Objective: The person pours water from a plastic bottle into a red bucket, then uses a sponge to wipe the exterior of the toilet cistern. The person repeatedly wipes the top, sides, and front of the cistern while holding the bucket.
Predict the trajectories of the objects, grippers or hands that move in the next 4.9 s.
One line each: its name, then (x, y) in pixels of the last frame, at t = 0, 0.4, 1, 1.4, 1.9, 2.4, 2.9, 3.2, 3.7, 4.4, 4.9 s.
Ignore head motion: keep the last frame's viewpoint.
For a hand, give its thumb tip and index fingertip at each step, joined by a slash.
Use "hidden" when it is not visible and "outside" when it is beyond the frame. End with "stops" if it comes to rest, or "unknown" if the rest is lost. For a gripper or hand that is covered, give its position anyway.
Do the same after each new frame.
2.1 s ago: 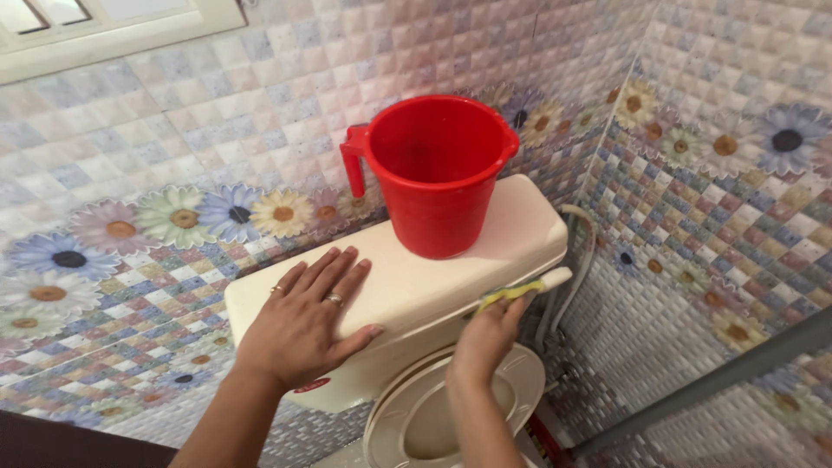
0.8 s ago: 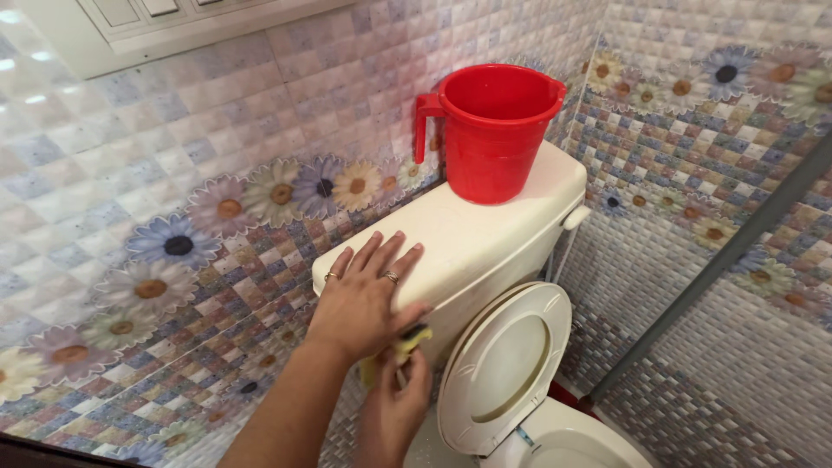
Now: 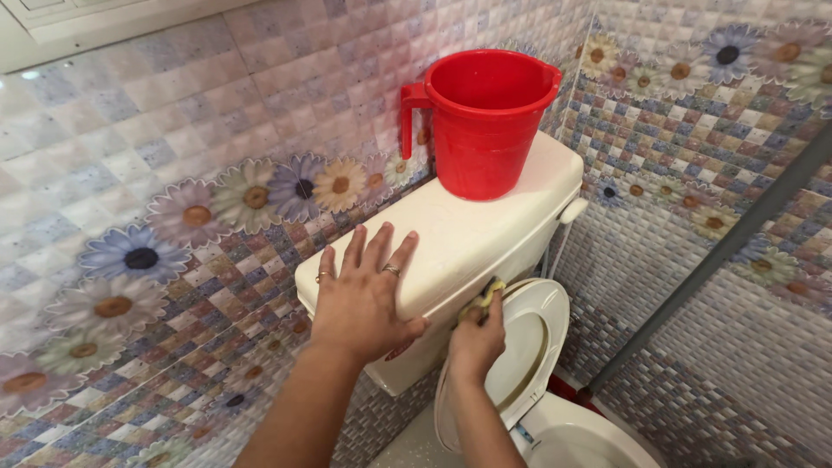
yellow and green sponge: (484, 299) (509, 271) (522, 256) (537, 246) (524, 255) (512, 260) (511, 234) (397, 292) hidden hidden hidden
left hand: (423, 330)/(413, 229) (432, 326)/(410, 227) (444, 319)/(478, 237) (484, 289)/(511, 219) (489, 283)/(504, 221) (490, 267)/(506, 220) (467, 270)/(470, 224) (366, 346)/(329, 321) (308, 445)/(312, 433) outside outside
right hand: (473, 313)/(492, 296) (505, 282)/(521, 266) (531, 255)/(538, 242) (542, 242)/(547, 228) (535, 246)/(539, 240) (512, 259)/(525, 246) (523, 260)/(522, 227) (422, 320)/(386, 291) (295, 356)/(262, 320) (346, 385)/(311, 356) (365, 391)/(335, 362)

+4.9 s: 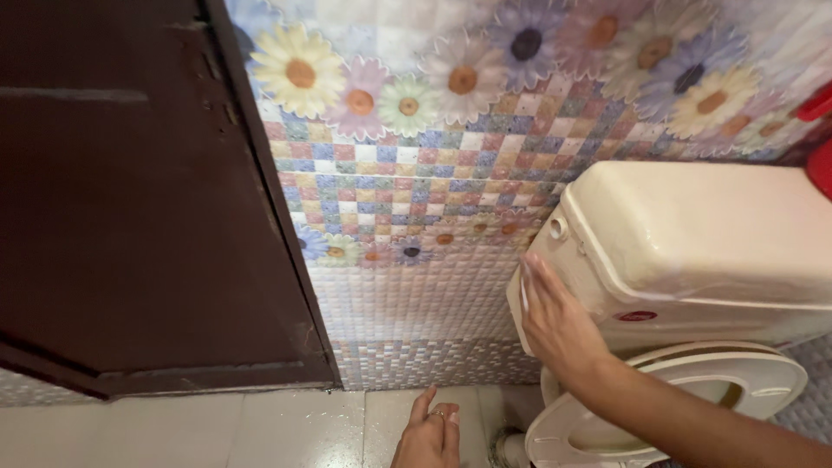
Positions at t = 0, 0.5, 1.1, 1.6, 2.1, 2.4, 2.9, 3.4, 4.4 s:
yellow and green sponge: hidden hidden (556, 306) (632, 315) (697, 310) (665, 316) (706, 328) (695, 331) outside
white toilet seat with lid: (663, 409) (663, 409) (663, 409) (663, 409) (662, 396) (663, 397) (723, 423) (776, 458) outside
left hand: (451, 414)/(453, 412) (452, 412)/(453, 406) (491, 402)/(488, 387) (544, 385)/(541, 350) (608, 386)/(599, 347) (629, 376)/(618, 343) (709, 420)/(666, 367) outside/(710, 423) outside/(787, 459)
right hand: (533, 328)/(521, 282) (542, 358)/(517, 314) (589, 350)/(541, 322) (675, 355)/(641, 330) (724, 337)/(708, 308) (701, 351)/(676, 329) (738, 361)/(721, 342) (723, 356)/(694, 336) outside

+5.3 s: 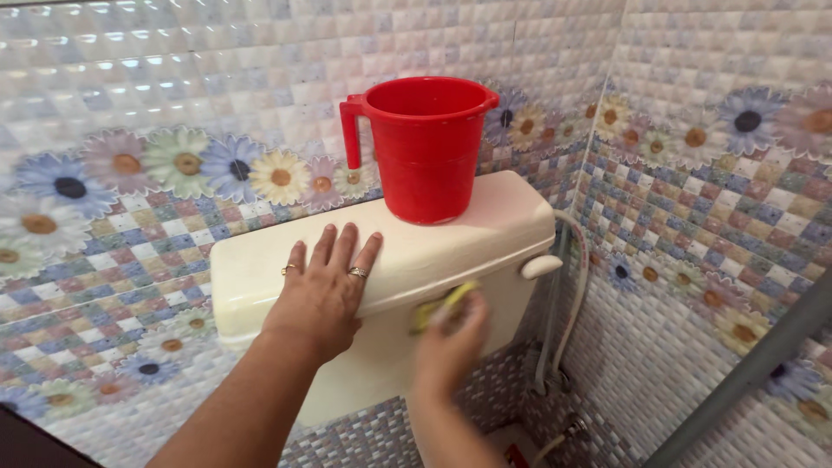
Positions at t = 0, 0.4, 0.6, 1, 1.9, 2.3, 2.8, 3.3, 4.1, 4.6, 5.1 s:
yellow and green sponge: (445, 306) (476, 297) (428, 309) (475, 296) (451, 303) (480, 323) (526, 288) (527, 292) (522, 313) (496, 338) (506, 324)
left hand: (354, 325)/(372, 235) (353, 325)/(369, 236) (352, 324)/(370, 235) (349, 322)/(368, 233) (342, 307)/(367, 235) (363, 316)/(366, 234) (454, 294)/(413, 222) (456, 295)/(412, 227) (456, 290)/(412, 224) (455, 290)/(413, 222) (456, 291)/(419, 220)
right hand: (445, 304)/(467, 288) (474, 295)/(488, 286) (425, 308)/(440, 299) (475, 293)/(489, 285) (458, 299)/(477, 285) (490, 322)/(499, 313) (535, 274)/(536, 256) (534, 284)/(529, 260) (519, 304)/(507, 290) (493, 338)/(504, 325) (508, 320)/(520, 307)

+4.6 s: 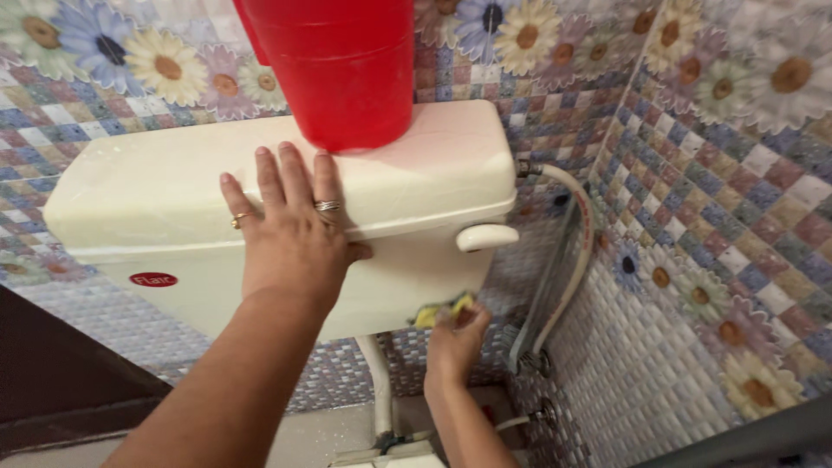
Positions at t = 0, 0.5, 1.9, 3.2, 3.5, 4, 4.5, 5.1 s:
yellow and green sponge: (443, 311) (456, 298) (389, 262) (463, 241) (506, 250) (504, 238) (479, 242) (490, 246)
left hand: (367, 249)/(317, 150) (369, 250)/(327, 149) (349, 221)/(322, 152) (287, 271)/(274, 165) (326, 254)/(284, 167) (326, 248)/(283, 170) stops
right hand: (439, 310)/(460, 298) (457, 295)/(480, 283) (361, 291)/(338, 269) (453, 288)/(449, 248) (487, 267)/(522, 239) (484, 272)/(492, 241) (468, 274)/(456, 251) (479, 264)/(479, 233)

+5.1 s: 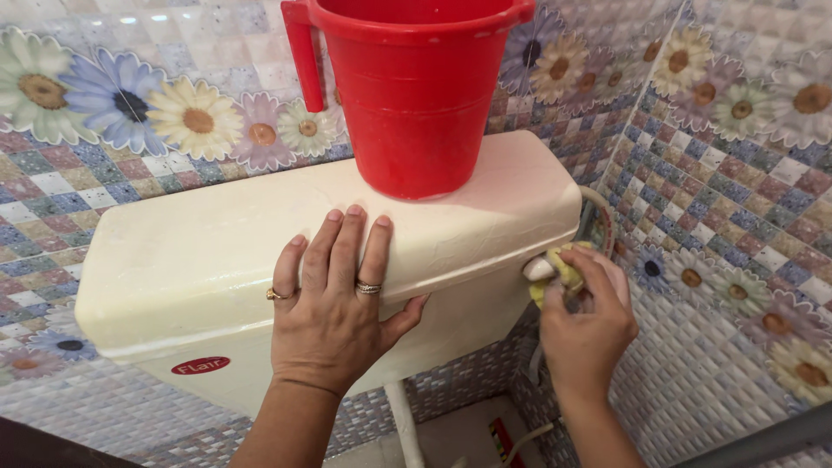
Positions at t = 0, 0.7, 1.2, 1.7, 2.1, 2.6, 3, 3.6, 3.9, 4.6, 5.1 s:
yellow and green sponge: (562, 269) (561, 270) (559, 269) (557, 268) (557, 267) (455, 306) (476, 301) (439, 307) (395, 312) (271, 326) (285, 326)
left hand: (417, 292)/(378, 217) (419, 295)/(378, 217) (418, 293)/(379, 216) (419, 293)/(380, 218) (417, 295)/(376, 218) (413, 295)/(376, 215) (397, 286)/(383, 215) (399, 278)/(384, 213) (406, 276)/(380, 214) outside outside
right hand: (551, 287)/(550, 258) (551, 291)/(555, 259) (553, 286)/(552, 257) (556, 289)/(557, 259) (554, 287)/(556, 262) (449, 335)/(470, 301) (460, 334)/(473, 299) (432, 342)/(437, 316) (424, 389)/(402, 373) (313, 355)/(250, 348) (320, 365)/(259, 355)

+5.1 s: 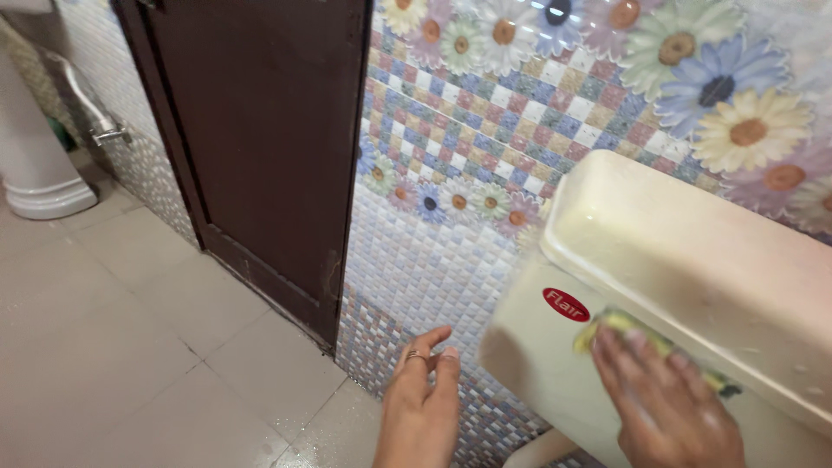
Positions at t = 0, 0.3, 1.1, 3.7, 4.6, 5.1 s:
yellow and green sponge: (637, 337) (543, 343) hidden hidden (494, 200) (495, 266)
left hand: (448, 346)/(445, 327) (462, 336)/(460, 322) (433, 364)/(438, 353) (417, 393)/(421, 392) (418, 242)/(430, 255) (421, 245)/(433, 264)
right hand: (636, 393)/(596, 338) (539, 397)/(517, 351) (505, 296)/(519, 256) (497, 249)/(492, 207) (502, 220)/(514, 168) (500, 291)/(510, 250)

